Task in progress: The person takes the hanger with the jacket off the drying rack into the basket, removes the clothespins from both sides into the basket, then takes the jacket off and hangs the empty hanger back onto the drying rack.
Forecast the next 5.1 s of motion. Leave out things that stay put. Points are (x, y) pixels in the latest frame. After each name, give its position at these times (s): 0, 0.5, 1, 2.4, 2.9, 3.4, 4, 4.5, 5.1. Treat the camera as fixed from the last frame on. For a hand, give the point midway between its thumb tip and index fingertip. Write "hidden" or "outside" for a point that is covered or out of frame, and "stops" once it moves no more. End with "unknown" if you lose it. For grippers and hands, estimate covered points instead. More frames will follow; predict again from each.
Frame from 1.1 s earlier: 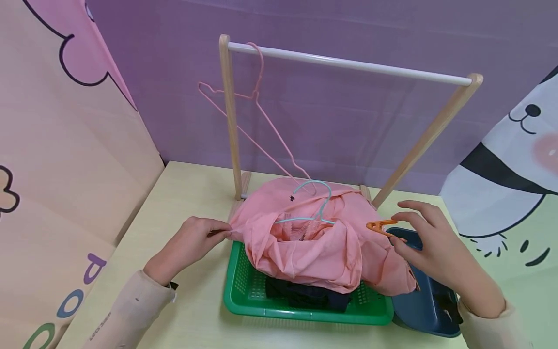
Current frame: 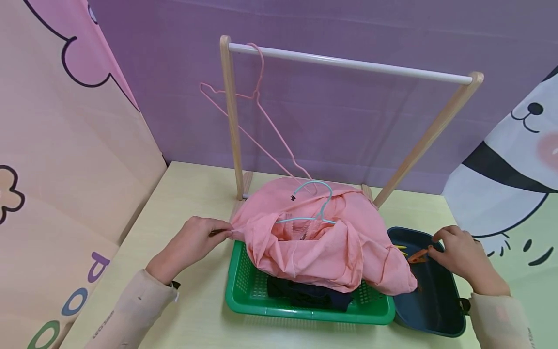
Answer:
light blue hanger: (319, 219) (319, 219) (318, 219) (318, 219) (317, 224) (315, 225) (313, 224) (308, 221) (296, 217)
left hand: (227, 232) (227, 232) (227, 233) (252, 230) (272, 229) (277, 225) (276, 225) (273, 221) (263, 218)
right hand: (420, 245) (415, 242) (377, 243) (364, 241) (361, 243) (357, 243) (342, 236) (355, 239) (373, 242)

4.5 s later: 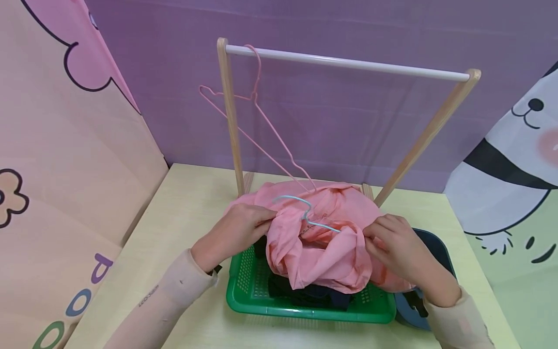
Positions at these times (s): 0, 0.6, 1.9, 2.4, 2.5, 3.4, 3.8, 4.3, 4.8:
light blue hanger: (307, 221) (295, 217) (279, 203) (275, 194) (276, 197) (295, 208) (299, 209) (308, 209) (358, 214)
pink jacket: (320, 240) (322, 238) (322, 234) (322, 234) (321, 234) (310, 237) (305, 237) (307, 237) (320, 237)
left hand: (273, 221) (262, 218) (242, 205) (241, 202) (242, 203) (264, 213) (265, 214) (263, 215) (254, 217)
right hand: (354, 238) (372, 241) (384, 243) (378, 241) (378, 240) (312, 211) (298, 209) (310, 206) (360, 204)

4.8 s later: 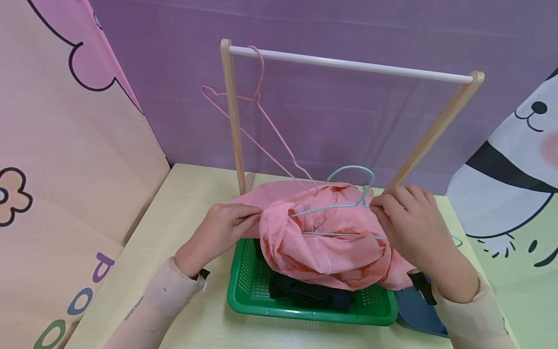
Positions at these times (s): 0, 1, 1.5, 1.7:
light blue hanger: (360, 215) (433, 197) (431, 187) (416, 165)
right hand: (363, 205) (436, 186) (430, 169) (417, 146)

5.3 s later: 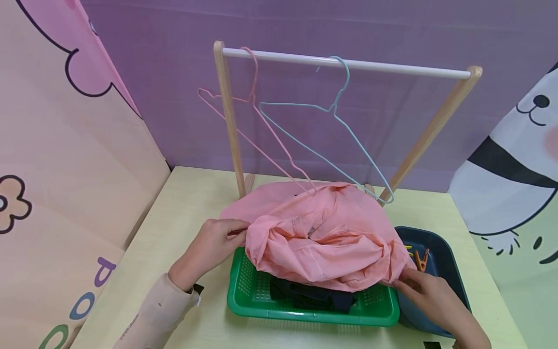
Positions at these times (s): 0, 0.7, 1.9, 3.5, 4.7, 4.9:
left hand: (247, 231) (244, 217) (257, 193) (275, 273) (275, 192) (275, 197)

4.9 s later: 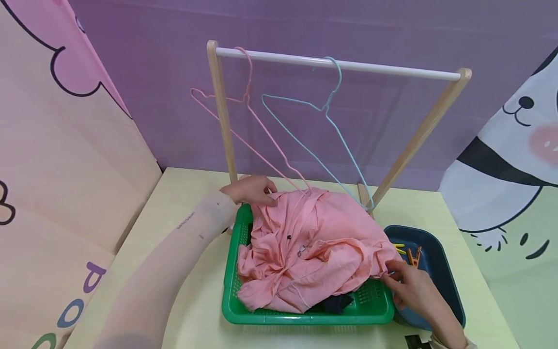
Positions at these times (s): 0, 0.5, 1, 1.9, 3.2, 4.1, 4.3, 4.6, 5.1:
pink jacket: (314, 247) (313, 247) (320, 249) (324, 250) (319, 252) (319, 257) (319, 261) (322, 266) (324, 266)
left hand: (270, 198) (271, 200) (283, 249) (283, 283) (296, 198) (291, 222) (292, 239) (281, 272) (270, 278)

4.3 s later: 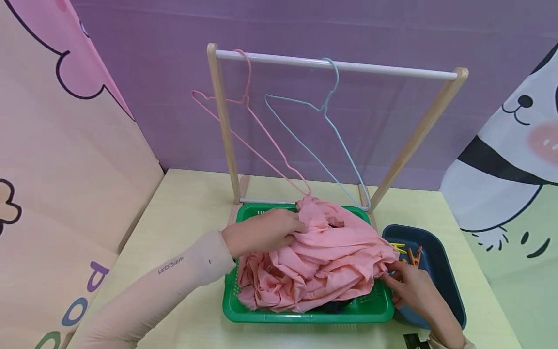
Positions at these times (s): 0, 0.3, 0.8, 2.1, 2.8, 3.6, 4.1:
left hand: (292, 238) (281, 271) (271, 278) (302, 203) (280, 245) (262, 274) unknown

